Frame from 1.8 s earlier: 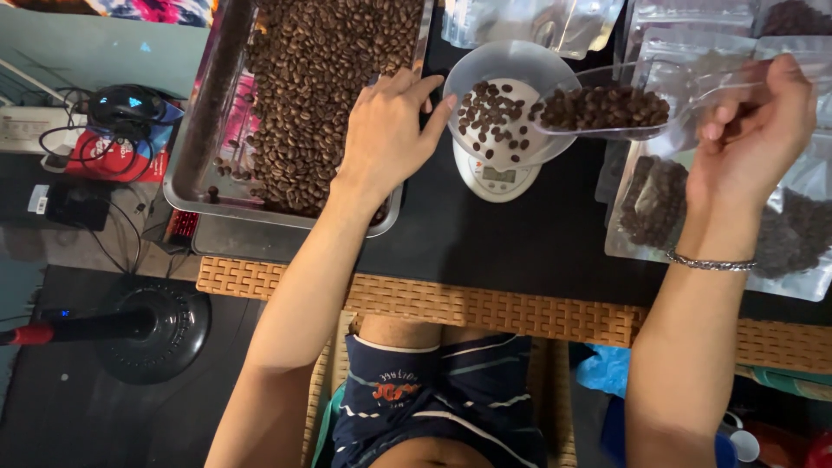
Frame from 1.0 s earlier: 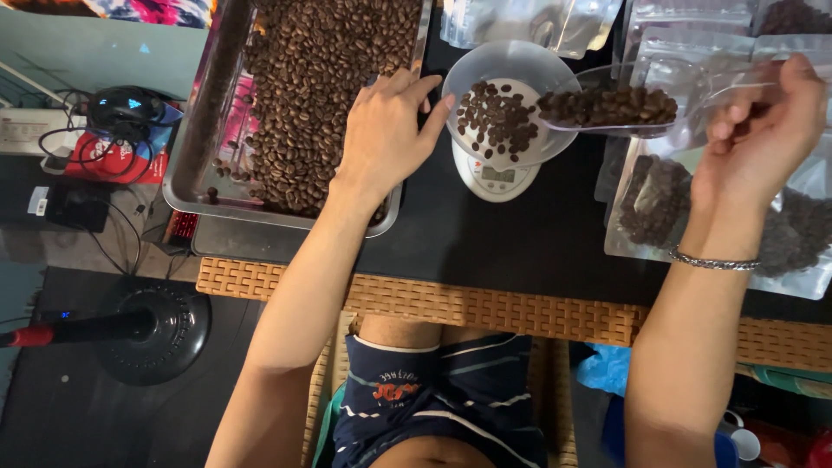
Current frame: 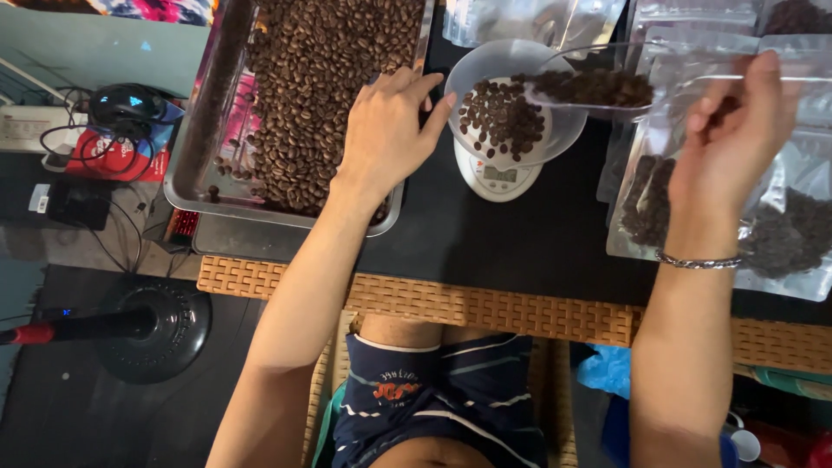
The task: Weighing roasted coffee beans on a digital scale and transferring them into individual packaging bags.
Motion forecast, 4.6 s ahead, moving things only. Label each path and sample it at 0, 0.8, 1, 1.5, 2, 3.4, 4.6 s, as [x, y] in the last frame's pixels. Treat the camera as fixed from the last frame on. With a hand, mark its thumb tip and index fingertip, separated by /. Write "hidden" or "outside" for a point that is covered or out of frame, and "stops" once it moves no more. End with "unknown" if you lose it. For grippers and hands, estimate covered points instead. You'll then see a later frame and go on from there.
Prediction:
clear plastic scoop: [619, 81] [635, 96] [638, 93] [643, 85] [627, 76] [622, 78] [624, 94]
right hand: [761, 62]/[748, 73] [796, 73]/[778, 89] [806, 71]/[778, 88] [811, 69]/[779, 88] [777, 61]/[755, 81] [771, 64]/[752, 84] [779, 72]/[750, 83]

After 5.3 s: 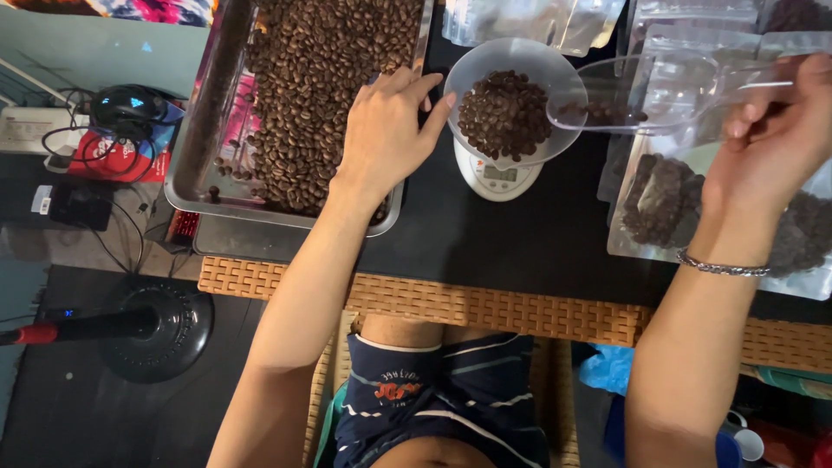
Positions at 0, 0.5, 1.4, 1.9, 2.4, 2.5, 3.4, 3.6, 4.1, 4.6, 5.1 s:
clear plastic scoop: [643, 95] [646, 93] [590, 92] [614, 90] [621, 64] [610, 64] [275, 66] [307, 63] stops
silver zip pouch with clear front: hidden hidden hidden hidden hidden hidden outside outside outside [599, 5] [484, 73]
left hand: [451, 98]/[438, 77] [450, 98]/[439, 77] [450, 98]/[437, 76] [451, 98]/[439, 78] [447, 96]/[437, 71] [443, 94]/[435, 73] [296, 31]/[286, 5] [316, 54]/[303, 24] [344, 44]/[304, 6] [418, 62]/[411, 18] [411, 58]/[397, 1]
right hand: [815, 68]/[781, 78] [813, 72]/[778, 76] [728, 57]/[721, 68] [767, 63]/[759, 73] [707, 56]/[725, 29] [709, 59]/[729, 34] [530, 38]/[527, 50] outside outside/[629, 3] [665, 11]/[679, 78] [568, 103]/[588, 114]

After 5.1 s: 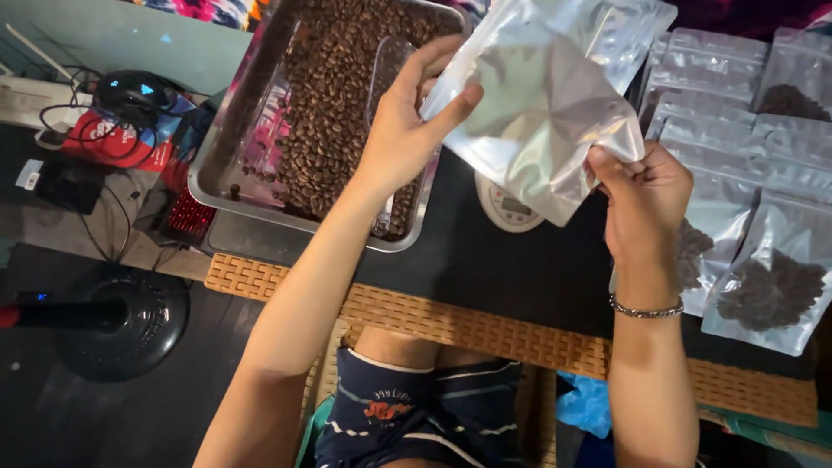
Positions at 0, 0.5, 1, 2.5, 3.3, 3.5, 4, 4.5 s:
silver zip pouch with clear front: [530, 114] [541, 129] [522, 244] [492, 282] [517, 311] [524, 331] [525, 357] [543, 304]
left hand: [473, 93]/[462, 41] [464, 95]/[465, 128] [517, 187]/[541, 171] [490, 234]/[476, 243] [511, 250]/[494, 249] [533, 264]/[503, 261] [530, 270]/[508, 279] [564, 222]/[591, 254]
right hand: [595, 150]/[611, 162] [599, 185]/[598, 126] [551, 209]/[559, 166] [512, 236]/[513, 213] [521, 255]/[532, 240] [525, 273]/[528, 264] [559, 317]/[559, 310] [587, 255]/[581, 224]

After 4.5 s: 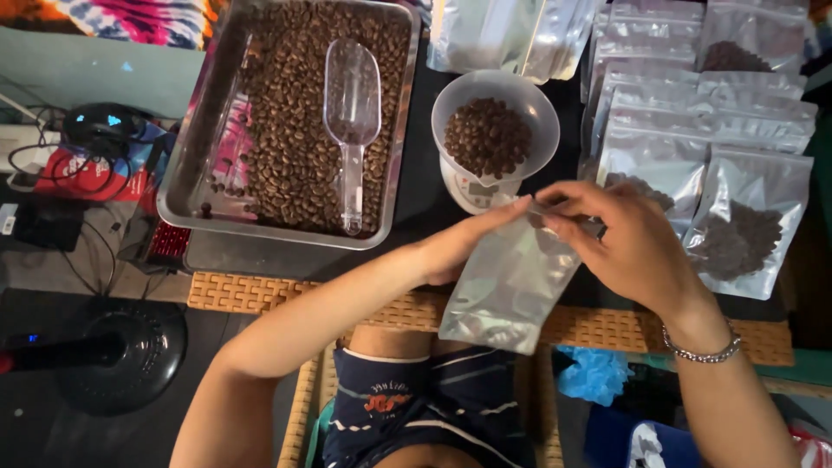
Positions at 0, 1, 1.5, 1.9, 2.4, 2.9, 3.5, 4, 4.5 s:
translucent plastic bowl: [495, 126] [495, 126] [495, 125] [531, 105] [544, 106] [545, 107] [553, 107] [548, 112] [549, 113]
silver zip pouch with clear front: [510, 279] [482, 286] [484, 271] [497, 254] stops
left hand: [522, 199]/[554, 226] [508, 253]/[512, 227] [505, 240]/[506, 219] [518, 221]/[518, 200] [516, 227]/[524, 190] [515, 230]/[526, 193] [516, 229]/[521, 189] stops
right hand: [547, 228]/[539, 199] [514, 192]/[504, 210] [538, 120]/[533, 128] [587, 110]/[576, 96] [613, 104]/[602, 84] [619, 111]/[617, 77] [629, 113]/[632, 78] [628, 119]/[633, 82] [633, 121]/[634, 84]

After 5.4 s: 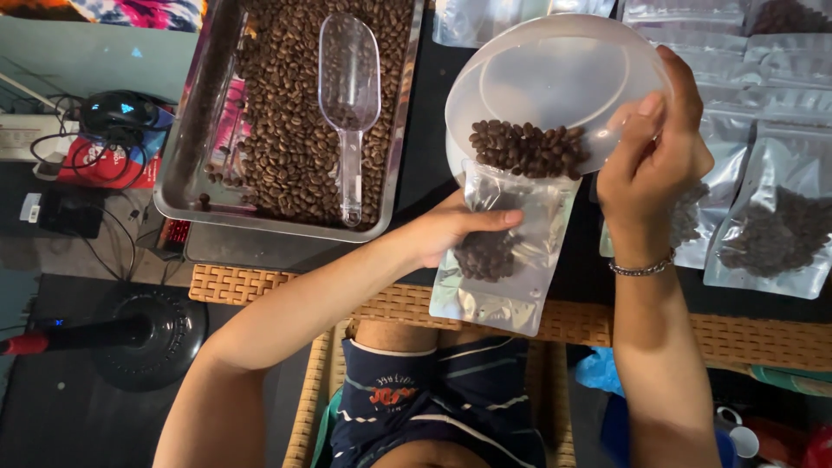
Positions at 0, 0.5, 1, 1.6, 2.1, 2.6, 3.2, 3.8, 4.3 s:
translucent plastic bowl: [556, 96] [556, 97] [559, 110] [581, 119] [509, 101] [491, 101] [498, 103] stops
left hand: [518, 220]/[535, 183] [518, 220]/[529, 178] [516, 219]/[529, 177] [514, 218]/[526, 173] [520, 233]/[539, 222] [509, 214]/[529, 204] [512, 212]/[528, 196] [507, 219]/[529, 218] [484, 190]/[519, 214]
right hand: [660, 103]/[671, 55] [661, 108]/[668, 57] [668, 124]/[682, 80] [688, 152]/[722, 117] [581, 92]/[571, 89] [565, 81]/[551, 107] [602, 268]/[588, 239] [608, 218]/[614, 207] [562, 230]/[569, 168]

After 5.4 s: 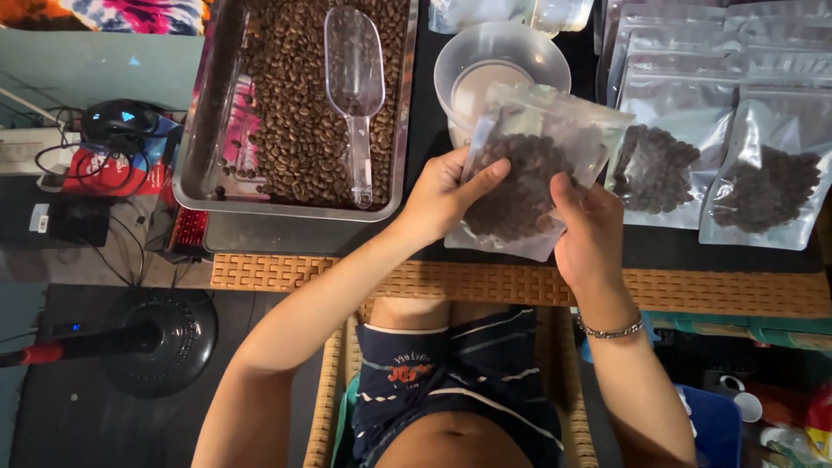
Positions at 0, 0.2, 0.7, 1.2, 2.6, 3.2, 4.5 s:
silver zip pouch with clear front: [533, 173] [517, 186] [507, 181] [499, 176] [486, 167] stops
left hand: [500, 171]/[501, 176] [492, 160]/[489, 170] [484, 133]/[486, 137] [462, 115]/[461, 127] [470, 103]/[469, 108] [485, 110]/[474, 105] [488, 111]/[480, 121]
right hand: [562, 181]/[558, 202] [544, 169]/[540, 194] [554, 133]/[554, 146] [557, 119]/[554, 140] [522, 101]/[527, 114] [482, 105]/[501, 110] [481, 107]/[505, 106]

